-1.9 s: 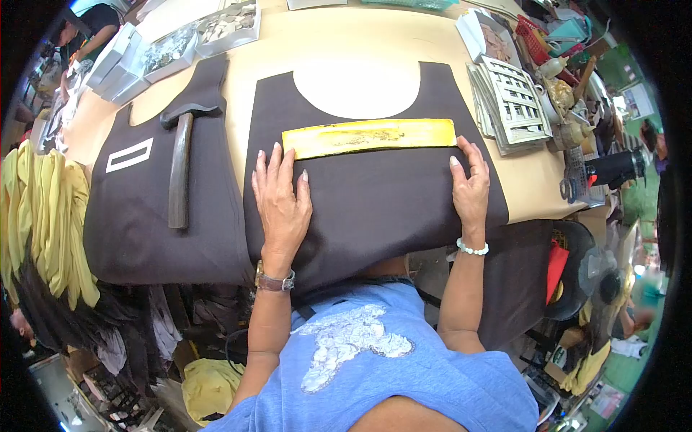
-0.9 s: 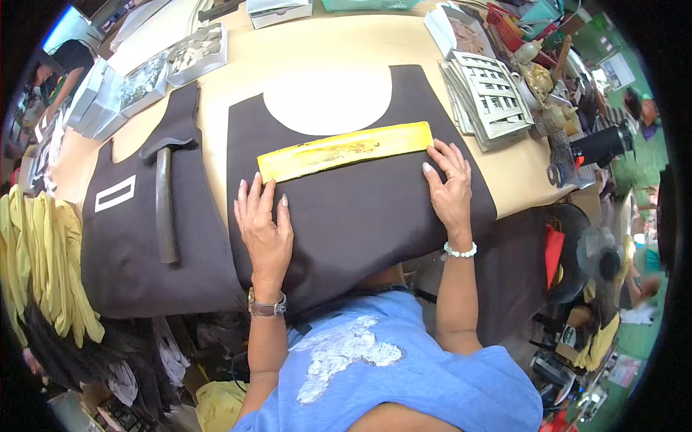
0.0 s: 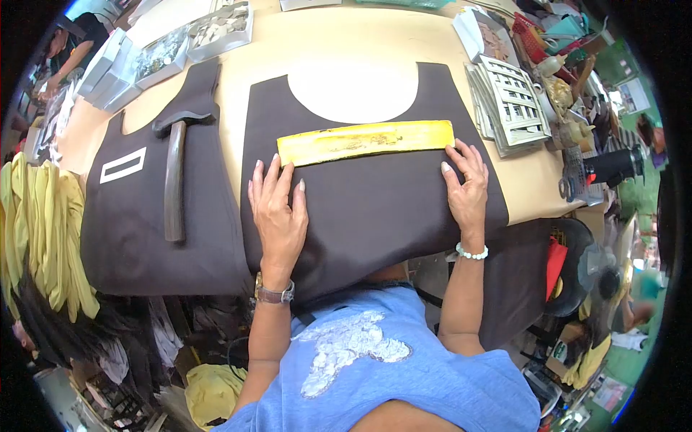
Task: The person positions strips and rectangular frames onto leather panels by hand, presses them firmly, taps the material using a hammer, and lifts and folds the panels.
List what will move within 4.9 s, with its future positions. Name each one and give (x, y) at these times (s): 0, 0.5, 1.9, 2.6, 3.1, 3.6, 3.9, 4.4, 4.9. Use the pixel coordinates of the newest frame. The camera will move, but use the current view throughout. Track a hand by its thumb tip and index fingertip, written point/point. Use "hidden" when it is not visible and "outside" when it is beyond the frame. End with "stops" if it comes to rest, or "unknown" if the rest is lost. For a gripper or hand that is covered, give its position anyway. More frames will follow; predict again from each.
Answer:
yellow guide strip: (365, 139) (364, 140) (381, 138) (365, 139) (360, 139) (362, 140) (366, 138) (371, 138) (372, 140)
white rectangular frame: hidden hidden hidden (385, 162) (377, 171) stops
left hand: (299, 186)/(289, 162) (299, 185)/(290, 164) (313, 175)/(322, 149) (302, 151)/(307, 142) (315, 169)/(308, 135) (315, 170)/(311, 134) (315, 172)/(310, 134) (317, 172)/(313, 136) (312, 200)/(327, 175)
right hand: (444, 167)/(447, 149) (442, 164)/(447, 148) (553, 128)/(556, 121) (441, 159)/(440, 147) (426, 162)/(434, 144) (427, 161)/(439, 144) (429, 163)/(441, 145) (428, 163)/(435, 151) (406, 164)/(405, 145)

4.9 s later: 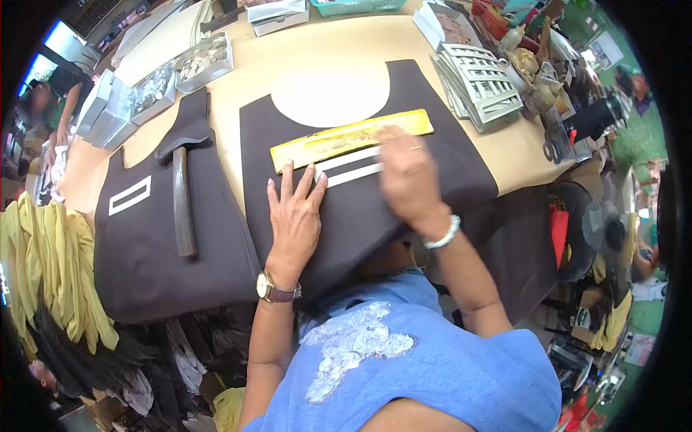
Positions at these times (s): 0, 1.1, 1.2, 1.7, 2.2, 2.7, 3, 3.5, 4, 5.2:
yellow guide strip: (353, 137) (353, 137) (353, 137) (353, 137) (329, 61) stops
dark leather panel: (362, 200) (362, 200) (362, 200) (362, 200) (362, 200) (320, 225) (150, 378) (112, 283) (169, 282) (176, 235)
white rectangular frame: (360, 164) (363, 159) (364, 160) (359, 161) (359, 161) (323, 195) (83, 407) (33, 248) (124, 253) (124, 187)
left hand: (310, 200)/(319, 175) (309, 201)/(321, 177) (308, 201)/(320, 176) (296, 204)/(294, 179) (285, 190)/(261, 173) (205, 273)/(178, 241) unknown
right hand: (386, 151)/(383, 135) (345, 190)/(353, 170) (334, 199)/(337, 177) (425, 141)/(432, 131) (369, 75)/(375, 61) (447, 114)/(445, 87) unknown

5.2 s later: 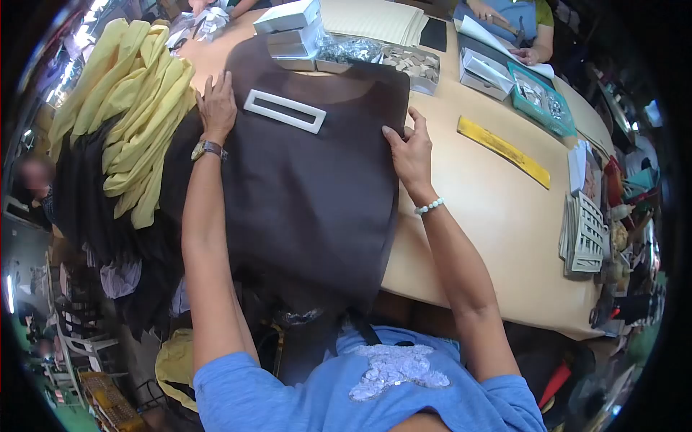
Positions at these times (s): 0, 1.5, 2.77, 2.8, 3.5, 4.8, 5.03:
dark leather panel: hidden hidden hidden hidden hidden (594, 351) (644, 317)
white rectangular frame: (284, 111) (288, 122) stops
hammer: hidden hidden (316, 220) (321, 212) (350, 170) stops
left hand: (230, 91)/(229, 74) (319, 123)/(300, 104) (327, 135)/(307, 105) (325, 135)/(307, 107) (306, 122)/(301, 107) (503, 324)/(521, 280) (525, 327)/(535, 274)
right hand: (386, 129)/(407, 111) (391, 158)/(393, 153) (318, 206)/(317, 199) (323, 199)/(321, 192) (446, 294)/(459, 270) (598, 365)/(605, 348) (613, 294)/(614, 261)

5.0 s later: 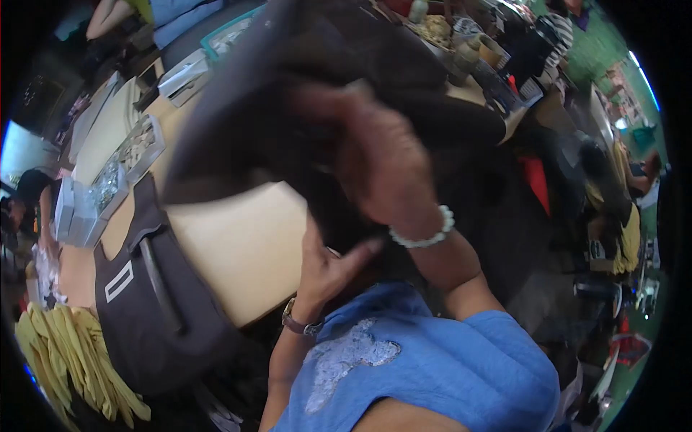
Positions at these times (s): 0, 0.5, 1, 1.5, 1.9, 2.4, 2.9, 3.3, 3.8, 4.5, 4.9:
yellow guide strip: (250, 104) (250, 104) (250, 104) (250, 104) (250, 104) (244, 109) (261, 204) (277, 206) (274, 195) (269, 180) (265, 182)
dark leather panel: (314, 130) (251, 209) (232, 235) (230, 234) (252, 249) (239, 252) (239, 252) (239, 252) (288, 232) (316, 220) (316, 220)
left hand: (368, 244)/(324, 189) (248, 234)/(226, 213) (315, 243)/(280, 211) (343, 254)/(310, 225) (306, 231)/(267, 203) (300, 244)/(260, 219) (291, 248)/(216, 238) (288, 252)/(219, 240) unknown
right hand: (397, 110)/(342, 82) (313, 171)/(322, 134) (328, 207)/(337, 169) (256, 111)/(251, 74) (310, 182)/(326, 139) (241, 109)/(245, 93) (261, 156)/(259, 136) (356, 168)/(367, 136) (287, 38)/(272, 24) (316, 142)/(326, 107) (327, 136)/(330, 113)

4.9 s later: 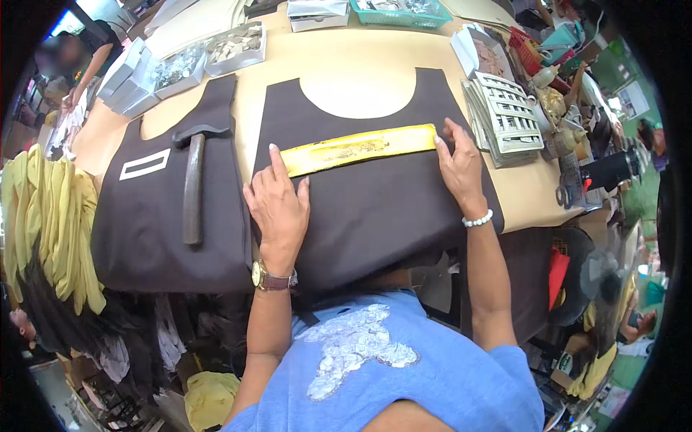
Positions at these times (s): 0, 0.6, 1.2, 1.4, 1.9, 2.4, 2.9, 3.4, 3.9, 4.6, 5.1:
yellow guide strip: (358, 147) (369, 129) (364, 119) (364, 119) (369, 118) (363, 118) (359, 118) (355, 120) (368, 119) (362, 118) (352, 120)
left hand: (304, 180)/(271, 146) (300, 167)/(284, 141) (298, 167)/(295, 148) stops
right hand: (438, 140)/(448, 122) (448, 151)/(454, 132) (446, 152)/(448, 134) (443, 153)/(444, 137) (440, 154)/(443, 138) stops

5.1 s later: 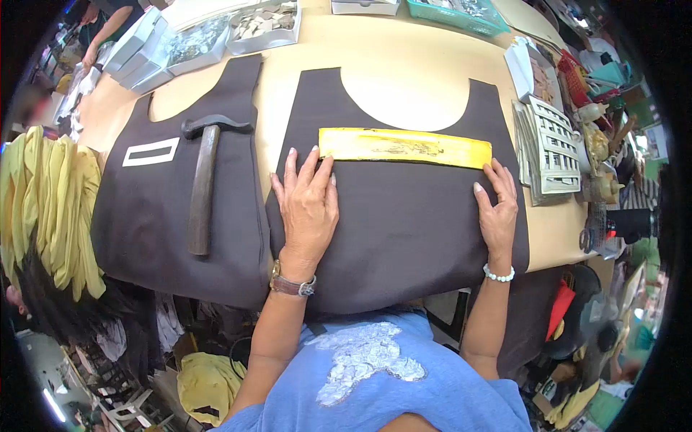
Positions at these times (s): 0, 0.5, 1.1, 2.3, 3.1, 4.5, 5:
yellow guide strip: (407, 146) (410, 147) (428, 150) (417, 147) (411, 146) (419, 147) (417, 148)
white rectangular frame: hidden hidden hidden (593, 157) (411, 177) (413, 179) (420, 180)
left hand: (330, 180)/(329, 157) (333, 177)/(342, 145) (352, 159)/(353, 158) (351, 142)/(359, 143) (351, 165)/(359, 141) (354, 166)/(361, 158) (341, 188)/(364, 175)
right hand: (478, 187)/(486, 165) (472, 176)/(481, 165) (570, 166)/(570, 158) (604, 210)/(617, 201) (460, 173)/(471, 152) (465, 188)/(461, 180) (380, 191)/(388, 154)

